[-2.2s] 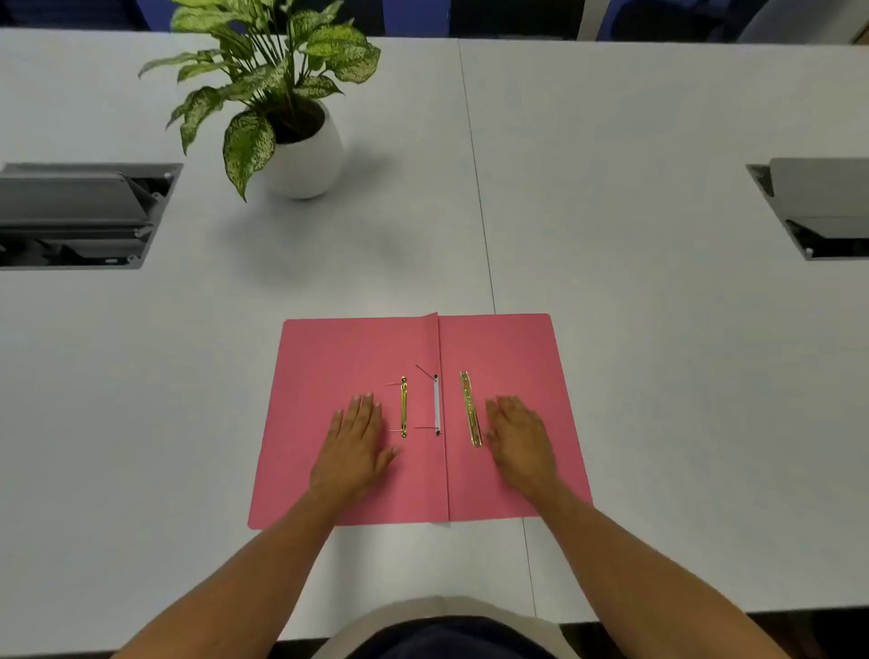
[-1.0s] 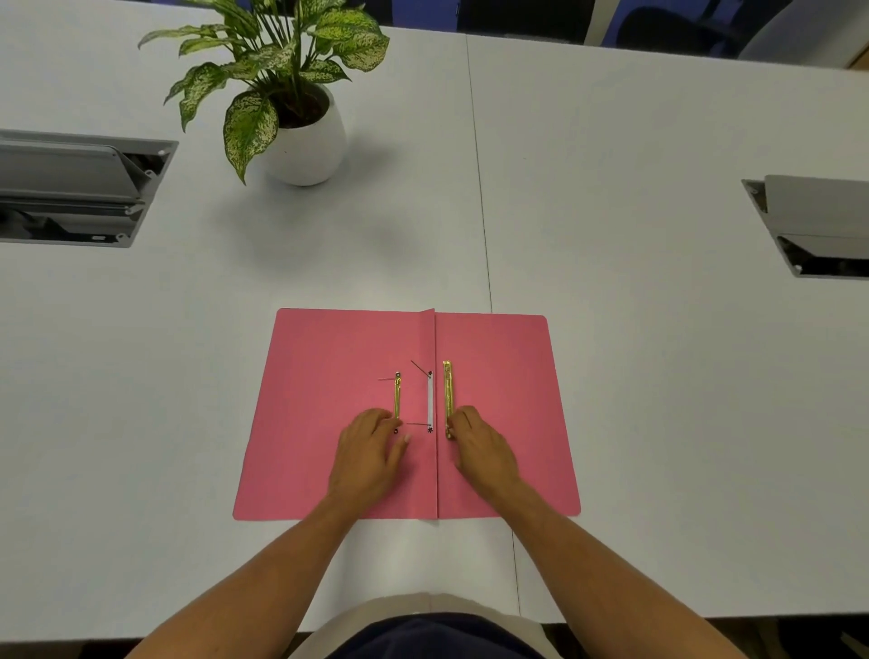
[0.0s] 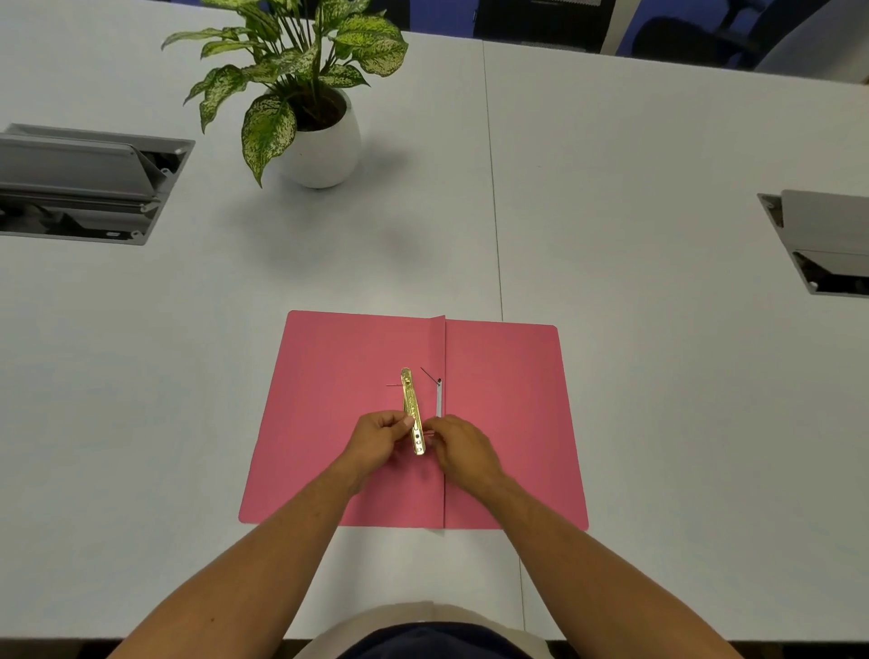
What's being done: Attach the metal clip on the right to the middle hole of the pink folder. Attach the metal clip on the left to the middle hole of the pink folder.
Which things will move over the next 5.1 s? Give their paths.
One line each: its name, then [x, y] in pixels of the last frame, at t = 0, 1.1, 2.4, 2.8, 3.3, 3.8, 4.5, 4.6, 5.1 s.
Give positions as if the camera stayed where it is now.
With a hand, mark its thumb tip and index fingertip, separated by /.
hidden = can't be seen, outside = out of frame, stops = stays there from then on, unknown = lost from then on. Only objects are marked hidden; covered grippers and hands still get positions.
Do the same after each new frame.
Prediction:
long gold metal clip bar: [413, 412] [422, 405] [426, 400] [432, 405] [437, 410] stops
left hand: [412, 421]/[421, 426] [420, 416]/[429, 421] [424, 411]/[432, 417] [427, 414]/[433, 419] [435, 419]/[432, 419] [437, 422]/[437, 406] [433, 415]/[439, 400] [431, 416]/[435, 406] [433, 414]/[432, 405]
right hand: [430, 436]/[419, 429] [439, 383]/[433, 365] [433, 379]/[423, 378] [444, 390]/[429, 378] [449, 410]/[441, 387] [449, 408]/[443, 392] [445, 377]/[447, 376] stops

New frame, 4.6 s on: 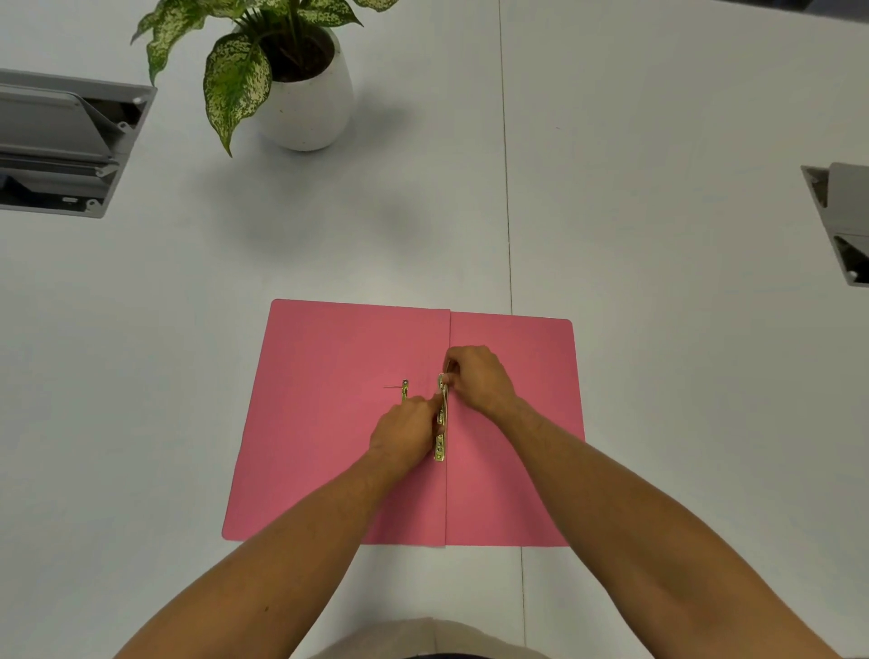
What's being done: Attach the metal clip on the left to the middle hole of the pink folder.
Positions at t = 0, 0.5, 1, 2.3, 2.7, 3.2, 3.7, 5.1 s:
pink folder: [414, 421] [414, 421] [414, 421] [414, 421] [414, 421] [414, 421] [414, 421] [441, 416]
long gold metal clip bar: [441, 417] [441, 419] [440, 419] [442, 419] [442, 419] [440, 419] [442, 418] [462, 409]
left hand: [432, 422]/[436, 409] [434, 420]/[432, 408] [431, 419]/[432, 411] [426, 436]/[429, 445] [434, 463]/[428, 469] [423, 463]/[431, 470] [432, 470]/[441, 481] [390, 440]/[388, 424]
right hand: [447, 378]/[448, 375] [449, 376]/[451, 377] [452, 380]/[447, 366] [437, 439]/[445, 404] [435, 445]/[447, 405] [433, 446]/[447, 407] [438, 442]/[447, 403] [473, 427]/[470, 406]

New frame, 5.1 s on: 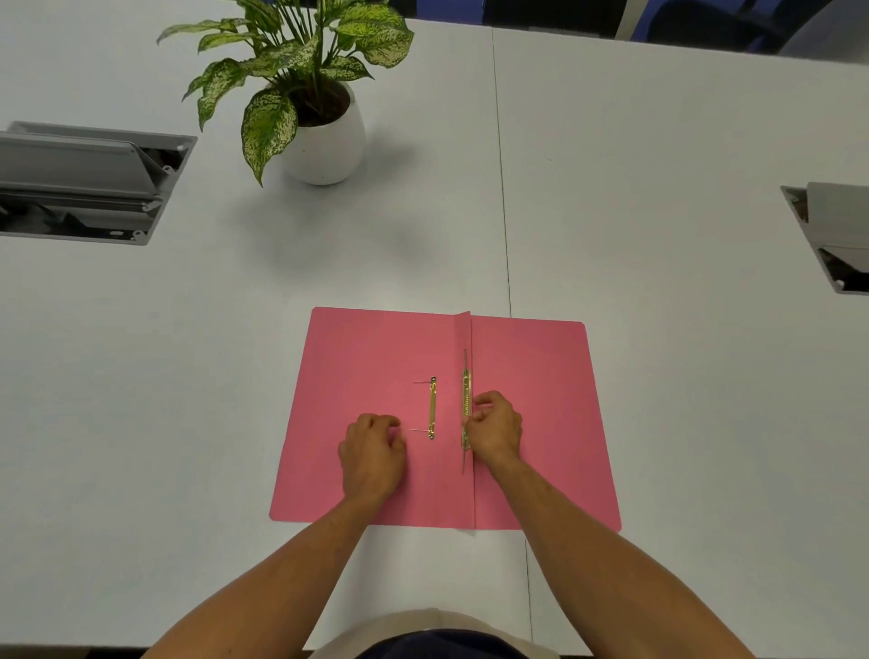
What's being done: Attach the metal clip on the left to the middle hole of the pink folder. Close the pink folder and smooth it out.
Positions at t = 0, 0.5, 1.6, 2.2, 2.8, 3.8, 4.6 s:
pink folder: [447, 417] [482, 409] [493, 404] [481, 394] [491, 401] [447, 300] [429, 280]
long gold metal clip bar: [466, 409] [500, 400] [505, 397] hidden hidden hidden hidden
left hand: [398, 437]/[396, 423] [371, 418]/[332, 402] [368, 353]/[355, 368] [433, 338]/[435, 351] [439, 423]/[413, 394] [385, 311]/[379, 304] [380, 286]/[361, 269]
right hand: [476, 426]/[474, 406] [512, 415]/[506, 397] [521, 419]/[509, 397] [437, 377]/[424, 373] [548, 422]/[553, 408] [501, 320]/[523, 290] [478, 289]/[484, 279]

